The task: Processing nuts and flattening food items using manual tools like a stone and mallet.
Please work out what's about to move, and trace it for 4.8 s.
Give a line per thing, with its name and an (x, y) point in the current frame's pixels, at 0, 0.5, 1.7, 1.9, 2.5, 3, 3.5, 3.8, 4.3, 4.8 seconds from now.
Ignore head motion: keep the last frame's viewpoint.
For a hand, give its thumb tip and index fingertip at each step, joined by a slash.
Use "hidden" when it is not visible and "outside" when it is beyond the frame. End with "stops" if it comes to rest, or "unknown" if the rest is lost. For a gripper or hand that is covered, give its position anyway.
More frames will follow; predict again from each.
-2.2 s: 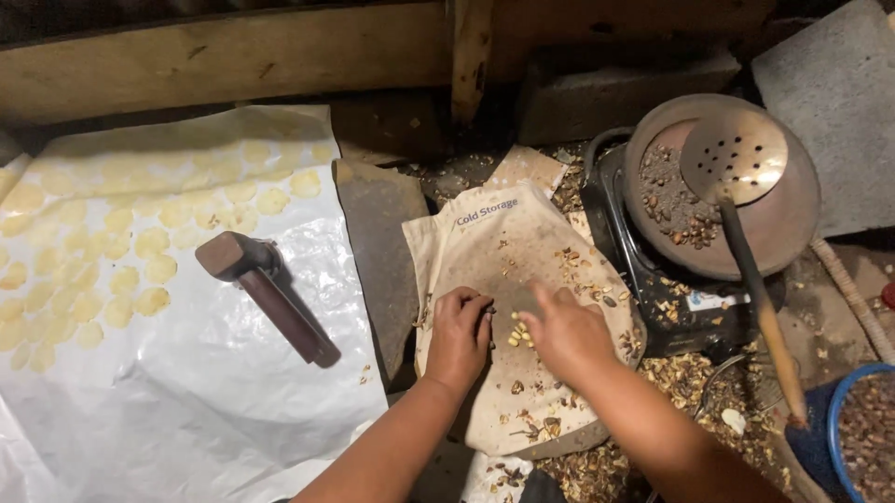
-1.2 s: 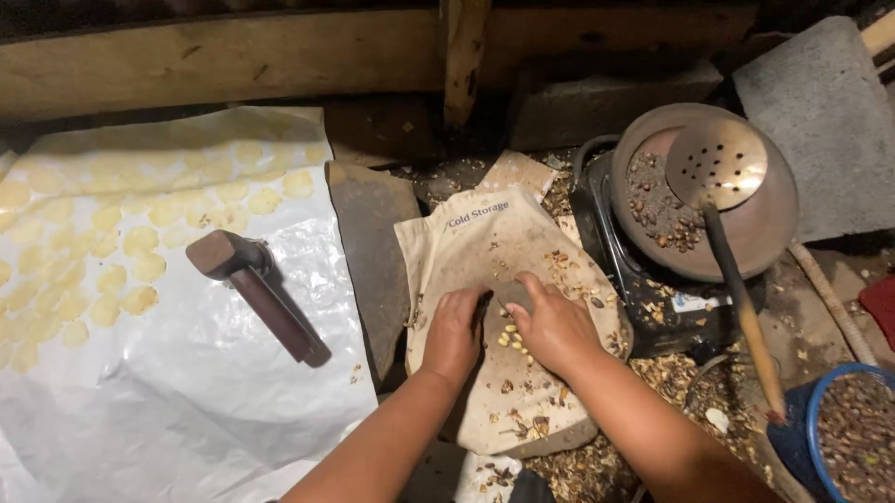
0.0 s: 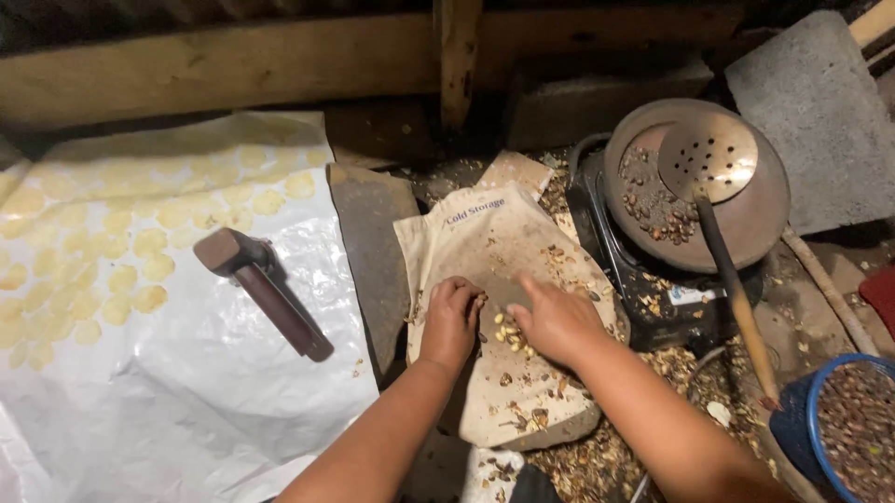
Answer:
round grey stone: (512, 295) (506, 298) (510, 293) (507, 302) (502, 291) (529, 272) (536, 281) stops
handful of dark unshelled nuts: hidden hidden hidden hidden hidden hidden (469, 311) (480, 329) stops
left hand: (483, 302)/(481, 299) (475, 310)/(478, 295) (474, 308)/(476, 298) (475, 303)/(476, 298) (485, 314)/(479, 304) (481, 302)/(479, 299) (453, 316)/(467, 319) (505, 356)/(505, 351) (506, 356)/(512, 352) (509, 394)/(492, 397)
right hand: (515, 309)/(514, 281) (506, 311)/(498, 285) (509, 308)/(511, 277) (504, 318)/(494, 291) (507, 309)/(509, 277) (528, 296)/(512, 266) (519, 324)/(519, 324) (563, 335)/(557, 334) (562, 349)/(557, 338) (538, 353)/(542, 351)

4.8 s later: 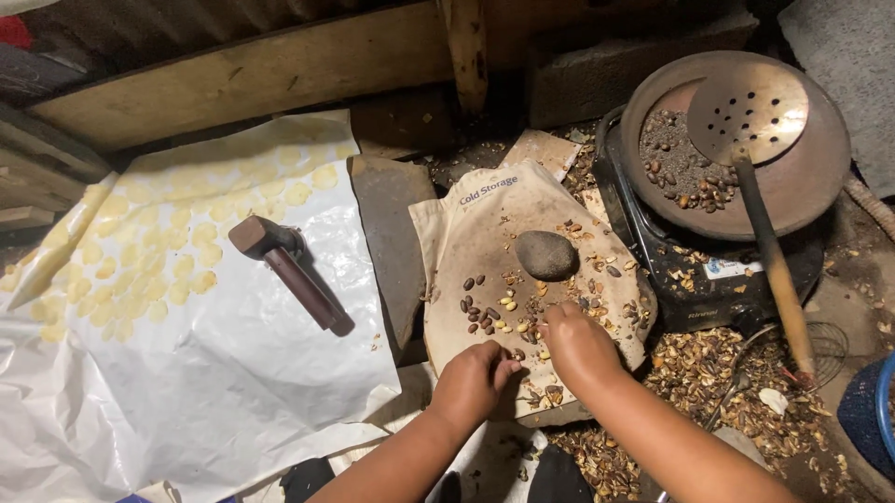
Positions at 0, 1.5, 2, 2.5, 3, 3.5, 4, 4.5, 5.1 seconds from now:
handful of pale shelled kernels: (509, 302) hidden (546, 301) (531, 319) (516, 336) (588, 315) (530, 324) (480, 326) (507, 337)
left hand: (514, 365)/(498, 368) (486, 319)/(492, 330) (501, 348)/(499, 364) (507, 330)/(511, 323) (545, 344)/(536, 327) (517, 327)/(522, 325) (447, 295)/(459, 307) (459, 297)/(487, 292) (501, 304)/(531, 303)
right hand: (548, 327)/(553, 324) (522, 296)/(517, 293) (533, 307)/(534, 306) (553, 350)/(545, 346) (555, 331)/(550, 329) (577, 323)/(566, 318) (523, 336)/(516, 329) (523, 337)/(519, 326) (535, 336)/(529, 323)

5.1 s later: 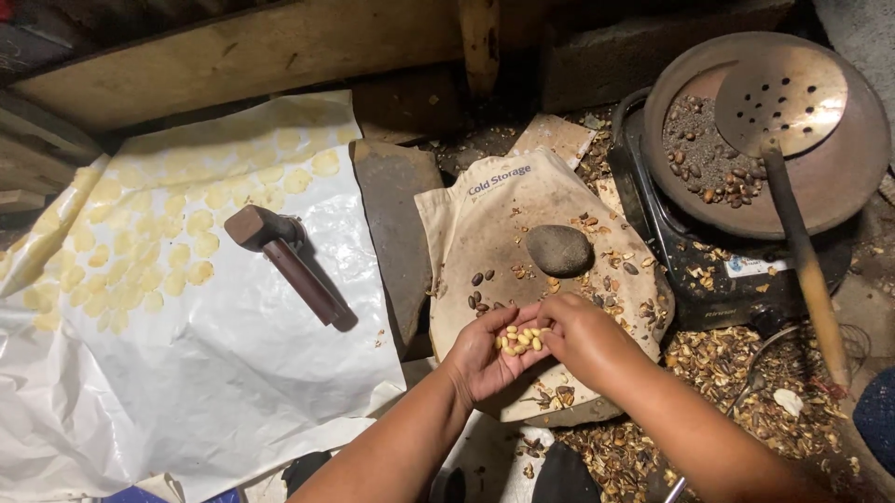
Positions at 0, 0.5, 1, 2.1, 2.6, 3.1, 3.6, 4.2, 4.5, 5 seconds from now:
brown mallet: (282, 257) (282, 257) (282, 257) (257, 249) (289, 155) (300, 175) (318, 186) (204, 115) (297, 203) (225, 127)
handful of pale shelled kernels: (519, 340) (512, 339) (515, 344) (239, 213) hidden hidden hidden hidden hidden hidden
left hand: (512, 304)/(544, 303) (510, 309)/(536, 301) (518, 313)/(538, 308) (232, 213)/(242, 208) (311, 191)/(309, 192) (309, 201)/(299, 197) (294, 211)/(289, 209) (301, 199)/(295, 198) (268, 221)/(269, 216) (291, 206)/(278, 190)
right hand: (548, 339)/(542, 325) (536, 331)/(523, 327) (535, 324)/(530, 321) (261, 260)/(283, 249) (292, 158)/(322, 165) (285, 184)/(331, 184) (307, 192)/(354, 182) (213, 112)/(248, 143) (293, 212)/(332, 197) (236, 138)/(249, 143)

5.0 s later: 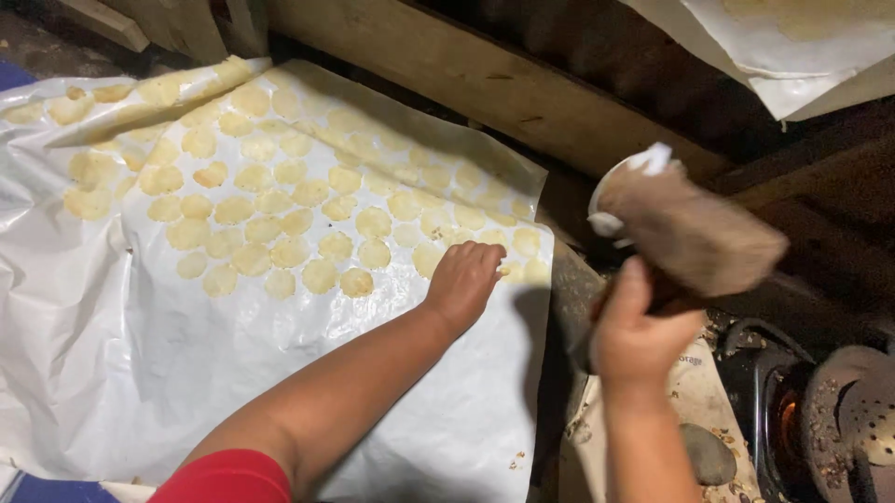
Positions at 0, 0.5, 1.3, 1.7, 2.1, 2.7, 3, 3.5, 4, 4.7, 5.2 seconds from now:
brown mallet: (664, 272) (539, 285) (509, 292) (599, 270) (515, 284) (475, 308) (609, 273) (465, 305) (425, 320) (426, 315) (440, 362)
white plastic sheet with flattened yellow chips: (303, 305) (303, 305) (303, 305) (303, 305) (303, 305) (303, 305) (303, 305) (303, 305) (303, 305) (303, 305) (298, 277)
left hand: (499, 275)/(502, 256) (459, 290)/(454, 283) (440, 291)/(443, 285) (470, 283)/(465, 261) (437, 290)/(445, 279) (411, 309)/(415, 301) (439, 299)/(453, 278) (396, 301)/(409, 291) (369, 318)/(373, 313) (355, 257)/(353, 233) (374, 212)/(359, 173)
right hand: (631, 266)/(628, 272) (524, 284)/(553, 289) (490, 292)/(510, 304) (559, 266)/(581, 263) (497, 284)/(518, 299) (460, 311)/(487, 321) (590, 267)/(593, 271) (454, 309)/(479, 321) (424, 329)/(454, 325) (424, 324)/(455, 318) (437, 376)/(464, 364)

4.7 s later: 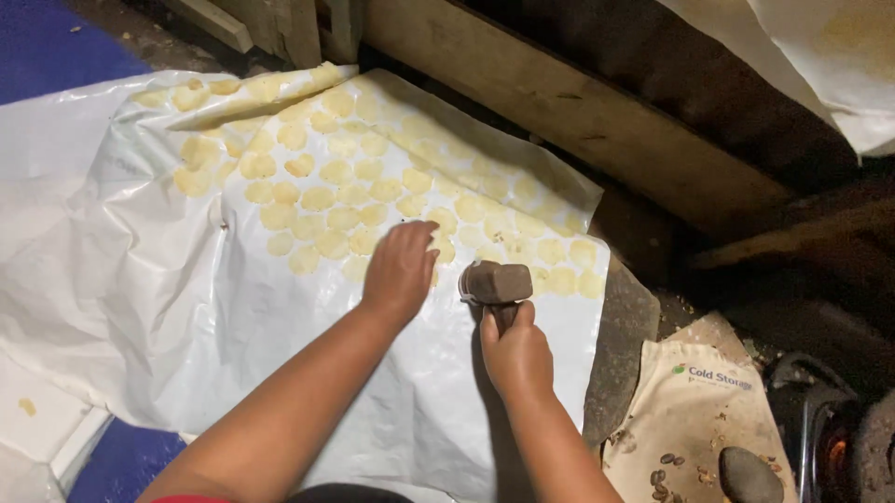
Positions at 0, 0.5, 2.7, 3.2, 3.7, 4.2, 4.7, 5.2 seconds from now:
round grey stone: (750, 478) (750, 478) (750, 478) (750, 478) (750, 478) (750, 478) (775, 485) outside
brown mallet: (502, 309) (507, 356) (498, 374) stops
white plastic sheet with flattened yellow chips: (368, 298) (367, 266) (483, 316) stops
handful of dark unshelled nuts: (666, 478) (666, 478) (666, 478) (666, 478) (666, 478) (667, 495) (671, 469) (681, 463)
left hand: (433, 251)/(434, 229) (447, 212)/(434, 176) unknown
right hand: (490, 320)/(517, 318) (498, 370)/(522, 363) outside outside outside outside (794, 490)/(791, 463) outside/(785, 490)

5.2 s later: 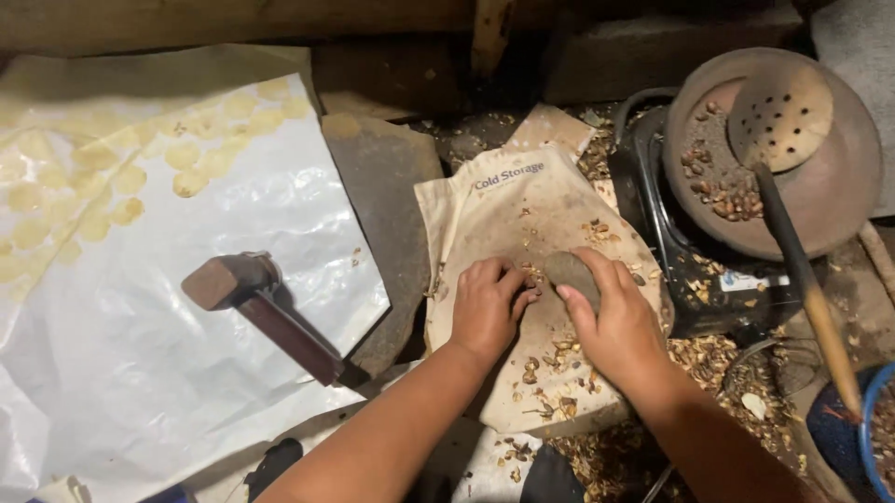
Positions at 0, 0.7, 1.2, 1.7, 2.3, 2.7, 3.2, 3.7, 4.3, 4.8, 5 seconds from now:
round grey stone: (572, 281) (550, 284) (560, 319) (558, 293) (565, 306) (561, 304) (551, 287) (553, 309) (535, 289) stops
left hand: (535, 298)/(526, 287) (505, 292)/(505, 282) (534, 303)/(516, 292) (507, 304)/(508, 290) (507, 305)/(505, 296) (527, 303)/(520, 294) (513, 320)/(506, 306) (514, 297)/(517, 284) (500, 302)/(502, 291) (516, 315)/(503, 285) (498, 314)/(499, 295)
right hand: (564, 295)/(576, 254) (544, 290)/(548, 259) (561, 325)/(558, 290) (554, 300)/(562, 268) (546, 308)/(566, 278) (548, 314)/(556, 276) (541, 298)/(553, 266) (557, 332)/(552, 297) (534, 307)/(527, 270) (528, 316)/(532, 283) (531, 310)/(537, 271)

